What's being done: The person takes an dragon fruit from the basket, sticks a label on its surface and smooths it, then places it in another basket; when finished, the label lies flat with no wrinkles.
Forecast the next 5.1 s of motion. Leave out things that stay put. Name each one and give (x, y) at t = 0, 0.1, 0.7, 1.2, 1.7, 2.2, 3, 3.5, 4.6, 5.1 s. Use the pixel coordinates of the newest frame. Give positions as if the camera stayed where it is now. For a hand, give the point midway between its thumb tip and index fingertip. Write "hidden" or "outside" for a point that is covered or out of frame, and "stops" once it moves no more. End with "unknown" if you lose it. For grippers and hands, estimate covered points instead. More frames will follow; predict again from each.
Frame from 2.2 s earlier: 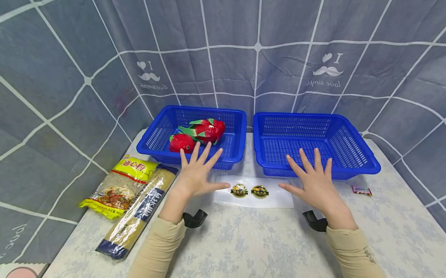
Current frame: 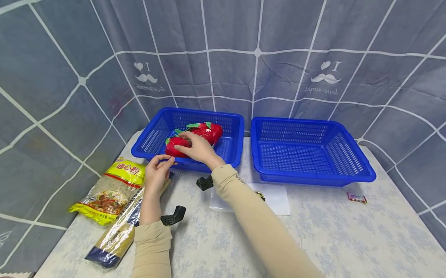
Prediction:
red dragon fruit with green tips: (178, 147) (178, 146) (178, 146) (178, 147) (182, 146) (190, 142) (263, 190) (258, 218) (254, 234) (253, 235)
left hand: (170, 158) (170, 158) (169, 158) (169, 158) (169, 158) (170, 158) (229, 176) (236, 213) (242, 221) (239, 225)
right hand: (175, 141) (173, 142) (173, 145) (174, 146) (178, 143) (194, 134) (279, 193) (275, 222) (273, 205) (262, 193)

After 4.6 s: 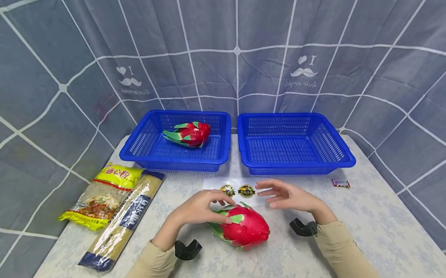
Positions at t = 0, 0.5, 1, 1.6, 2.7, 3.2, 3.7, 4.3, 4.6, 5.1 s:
red dragon fruit with green tips: (244, 225) (243, 227) (241, 234) (241, 234) (234, 212) (234, 209) stops
round black and gold label: (247, 192) (247, 192) (246, 191) (248, 192) (247, 205) (246, 205) (245, 203) (243, 203) stops
left hand: (231, 214) (228, 218) (217, 197) (219, 195) (231, 209) (231, 204) (232, 207) (233, 206) (233, 206) (233, 202)
right hand: (260, 196) (250, 187) (248, 190) (250, 188) (246, 200) (244, 200) (243, 202) (238, 204) (237, 205) (236, 199)

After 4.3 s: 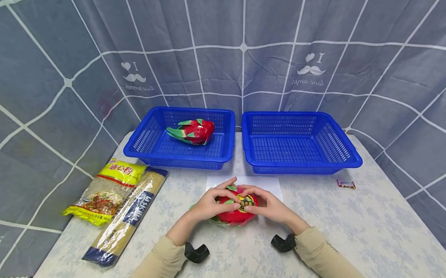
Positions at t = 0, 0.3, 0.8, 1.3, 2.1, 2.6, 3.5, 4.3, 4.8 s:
red dragon fruit with green tips: (234, 208) (234, 208) (234, 208) (233, 207) (232, 208) (232, 208) (234, 209) (255, 204) (294, 137)
round black and gold label: (246, 203) (246, 203) (244, 202) (243, 202) (242, 201) (243, 201) (245, 204) (270, 193) (308, 137)
left hand: (236, 205) (235, 205) (236, 201) (233, 201) (233, 203) (234, 202) (235, 201) (232, 186) (249, 164)
right hand: (241, 203) (240, 204) (239, 198) (239, 203) (245, 206) (239, 200) (241, 203) (267, 192) (305, 134)

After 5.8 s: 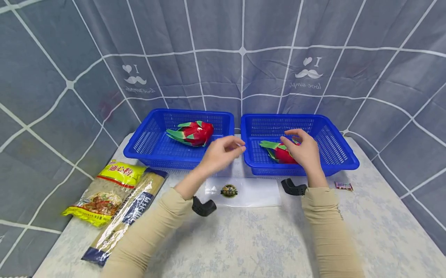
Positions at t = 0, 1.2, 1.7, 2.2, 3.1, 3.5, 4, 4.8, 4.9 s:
red dragon fruit with green tips: (196, 134) (196, 134) (197, 134) (197, 135) (212, 134) (239, 181) (238, 213) (234, 215) (234, 215)
left hand: (242, 146) (197, 118) (197, 123) (194, 126) (212, 115) (243, 164) (241, 197) (225, 204) (225, 205)
right hand: (282, 136) (227, 159) (223, 161) (223, 161) (239, 146) (255, 173) (254, 209) (251, 215) (251, 217)

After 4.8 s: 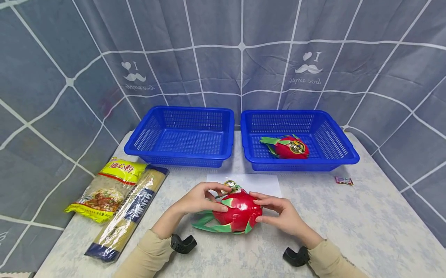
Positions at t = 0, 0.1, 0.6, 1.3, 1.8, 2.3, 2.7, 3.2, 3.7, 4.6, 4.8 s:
round black and gold label: (231, 186) (231, 186) (231, 186) (231, 186) (230, 185) (234, 184) (249, 181) (244, 207) stops
left hand: (227, 201) (226, 201) (222, 193) (213, 183) (213, 183) (214, 182) (228, 199) (232, 203) (235, 210) (235, 205) (235, 206)
right hand: (253, 211) (253, 213) (256, 199) (235, 179) (233, 182) (236, 182) (252, 181) (240, 199) (241, 203) (239, 205) (243, 203)

